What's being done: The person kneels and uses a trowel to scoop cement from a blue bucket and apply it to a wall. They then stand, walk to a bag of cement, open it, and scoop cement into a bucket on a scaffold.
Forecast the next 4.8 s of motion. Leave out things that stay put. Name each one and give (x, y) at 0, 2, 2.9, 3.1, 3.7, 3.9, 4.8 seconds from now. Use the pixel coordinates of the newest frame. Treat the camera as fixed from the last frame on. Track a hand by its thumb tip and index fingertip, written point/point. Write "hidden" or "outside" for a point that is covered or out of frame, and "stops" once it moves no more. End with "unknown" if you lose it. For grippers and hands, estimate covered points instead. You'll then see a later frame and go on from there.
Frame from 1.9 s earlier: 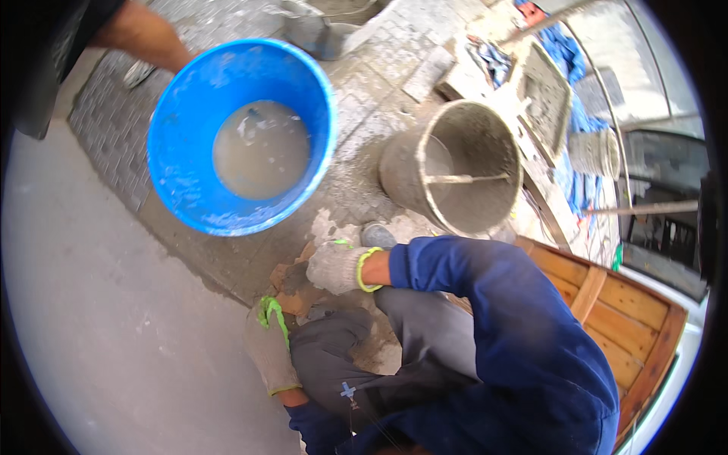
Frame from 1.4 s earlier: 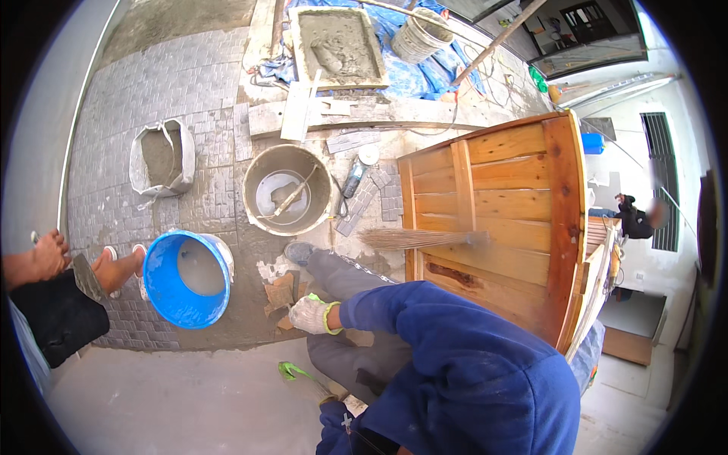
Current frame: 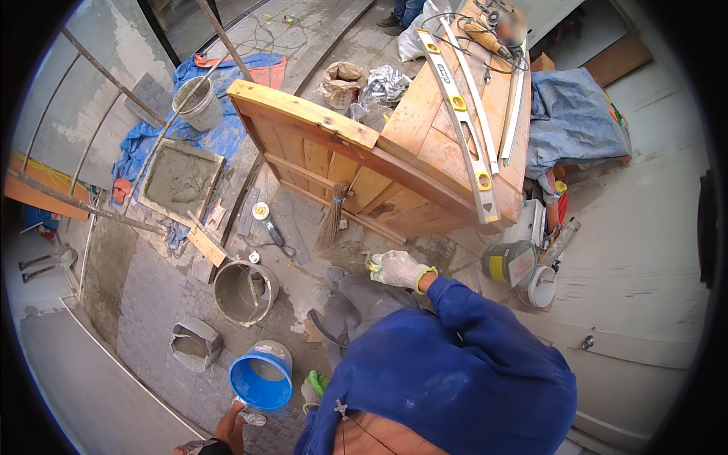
steel trowel with yellow-black handle: (371, 262) (291, 88) (339, 72) (351, 83) (336, 115) (326, 103) (306, 103)
left hand: (305, 371)/(309, 372) (261, 340)/(267, 342) (209, 282)/(215, 282) (182, 237)/(190, 240) (124, 155)/(124, 161) (144, 102)/(143, 106) (372, 108)/(372, 105)
right hand: (373, 275)/(379, 267) (287, 127)/(288, 110) (320, 93)/(318, 93) (327, 94)/(333, 96) (311, 133)/(329, 135) (304, 121)/(319, 133) (290, 94)/(292, 96)

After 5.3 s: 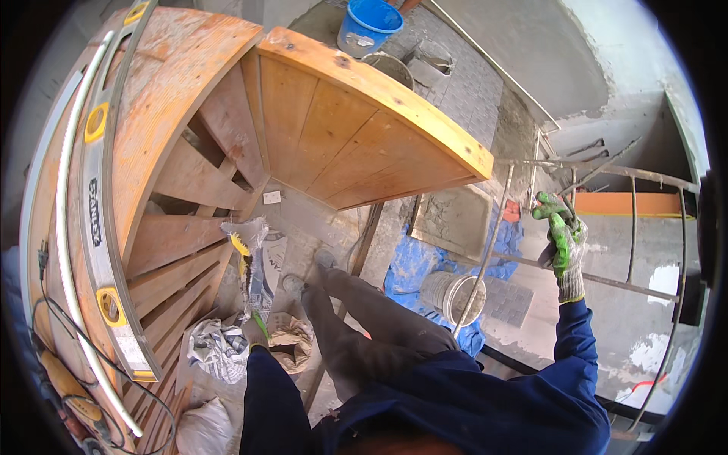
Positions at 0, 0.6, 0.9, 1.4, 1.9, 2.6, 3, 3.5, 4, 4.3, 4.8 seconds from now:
steel trowel with yellow-black handle: (582, 183) (507, 274) (473, 279) (463, 308) (473, 277) (541, 182) (487, 100) outside outside outside outside
white woven cement sack: (250, 267) (301, 355) (203, 362) (23, 217) hidden hidden outside outside outside outside outside
left hand: (259, 316)/(256, 320) (254, 409)/(221, 391) (286, 386)/(268, 363) (359, 317)/(350, 301) (412, 161)/(393, 142) unknown
right hand: (554, 214)/(544, 204) (489, 294)/(483, 298) (456, 298)/(451, 301) (442, 327)/(436, 330) (459, 292)/(455, 298) (539, 195)/(538, 202) (520, 156)/(519, 160) (387, 3)/(384, 3) outside outside outside

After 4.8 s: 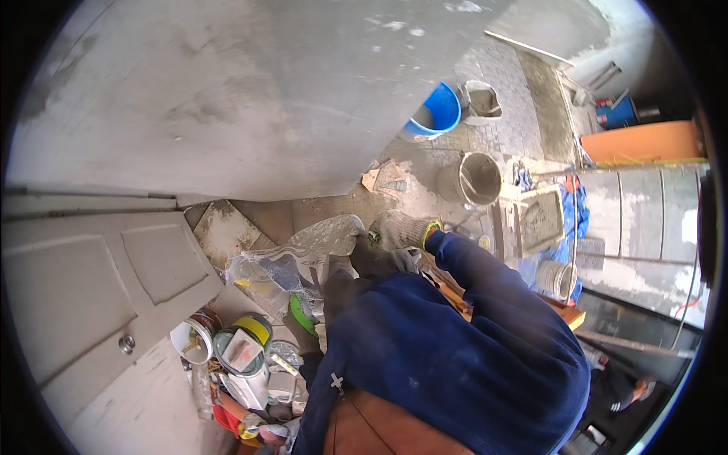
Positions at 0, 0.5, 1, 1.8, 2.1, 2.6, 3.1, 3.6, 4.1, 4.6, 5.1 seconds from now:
steel trowel with yellow-black handle: (334, 237) (400, 244) (397, 274) (372, 284) (370, 252) (349, 236) (374, 226) (302, 220) hidden hidden hidden
white woven cement sack: (276, 276) (327, 243) (380, 245) (410, 232) (403, 219) (403, 219) (399, 215) (398, 232) (403, 230) (416, 222) (410, 229)
left hand: (294, 302)/(301, 302) (296, 271)/(297, 276) (362, 242)/(358, 245) (379, 218)/(369, 222) (354, 238)/(353, 239) (349, 248)/(349, 248) (368, 225)/(366, 231) (303, 226)/(296, 227) (338, 209)/(330, 204) (411, 176)/(415, 181) (415, 178)/(421, 180)
right hand: (373, 244)/(379, 238) (397, 270)/(402, 271) (383, 293)/(382, 300) (368, 285)/(360, 291) (355, 256)/(357, 260) (370, 258)/(375, 256) (401, 232)/(406, 239) (407, 251)/(405, 249) (413, 241)/(413, 237) (443, 239)/(445, 234) (432, 274)/(432, 268)

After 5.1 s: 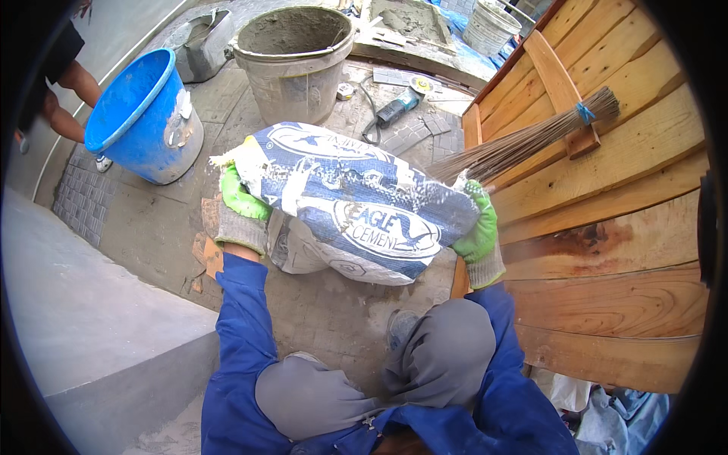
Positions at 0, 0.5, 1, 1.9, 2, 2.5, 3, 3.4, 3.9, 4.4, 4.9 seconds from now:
white woven cement sack: (347, 205) (347, 241) (327, 233) (309, 244) (307, 229) (326, 247) (314, 228) (317, 276) (307, 281) (310, 262) (357, 218)
left hand: (236, 160)/(248, 149) (279, 256)/(289, 240) (232, 226)/(240, 210) (254, 281)/(255, 267) (235, 264)/(241, 249) (219, 268)/(232, 249) (278, 298)/(283, 282) (229, 297)/(237, 272) (238, 341)/(218, 320) (295, 286)/(294, 280) (245, 218)/(259, 202)
right hand: (472, 186)/(460, 181) (404, 228)/(421, 178) (377, 240)/(394, 185) (362, 198)/(338, 200) (379, 183)/(351, 183) (425, 201)/(411, 199) (351, 205)/(356, 179) (381, 234)/(367, 231) (339, 246)/(334, 241) (317, 275)/(318, 269) (469, 188)/(445, 180)

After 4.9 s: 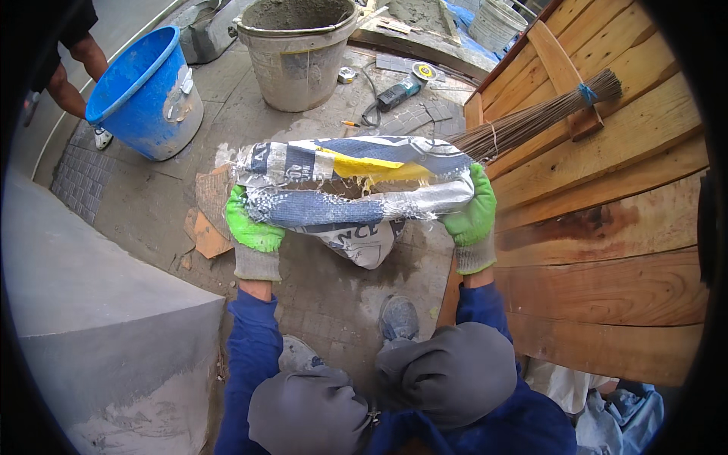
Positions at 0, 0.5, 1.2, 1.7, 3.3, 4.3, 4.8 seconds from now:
white woven cement sack: (355, 193) (344, 190) (341, 206) (299, 231) (325, 247) (350, 218) (345, 215)
left hand: (240, 189)/(255, 173) (258, 172)/(232, 140) (311, 156)/(288, 120) (300, 253)/(289, 240) (249, 281)/(246, 263) (306, 228)/(268, 189) (223, 178)/(194, 174)
right hand: (472, 169)/(447, 159) (431, 186)/(421, 174) (399, 176)/(426, 138) (345, 224)/(332, 225) (400, 172)/(382, 179) (397, 205)/(404, 192) (409, 202)/(398, 199)

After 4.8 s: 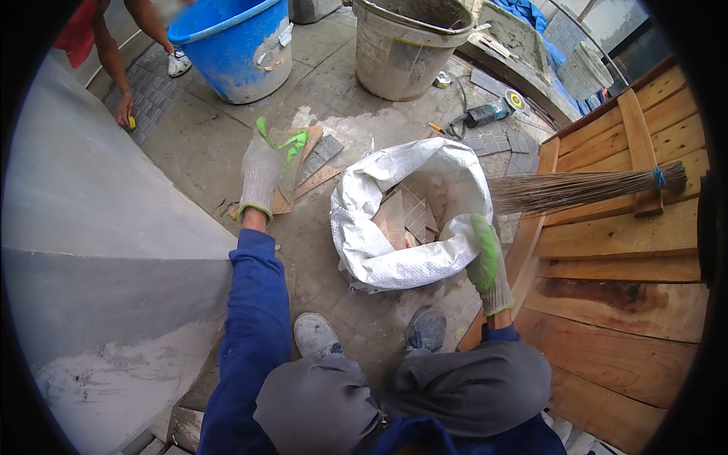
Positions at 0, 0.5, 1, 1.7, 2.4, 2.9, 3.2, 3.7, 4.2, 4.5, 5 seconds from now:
white woven cement sack: (412, 214) (405, 215) (400, 213) (389, 217) (403, 232) (414, 229) (409, 231) (416, 233) stops
bunch of broken terracotta tile pieces: (290, 171) (283, 172) (284, 169) (380, 218) (396, 238) stops
left hand: (297, 139)/(263, 125) (298, 168)/(261, 159) (285, 165)/(276, 153) (401, 194)/(391, 191) (410, 232)/(381, 234) (336, 193)/(336, 187) (245, 180)/(216, 189) (235, 173)/(216, 190) (245, 186)/(223, 196) (282, 191)/(252, 195) (293, 224)/(267, 208)
right hand: (476, 222)/(466, 215) (478, 222)/(463, 215) (482, 223)/(465, 212) (421, 242)/(415, 231) (427, 274)/(422, 267) (487, 253)/(473, 238) (476, 256)/(462, 239) (478, 265)/(466, 246) (476, 264)/(465, 246) (477, 263)/(464, 244) (478, 265)/(468, 251)

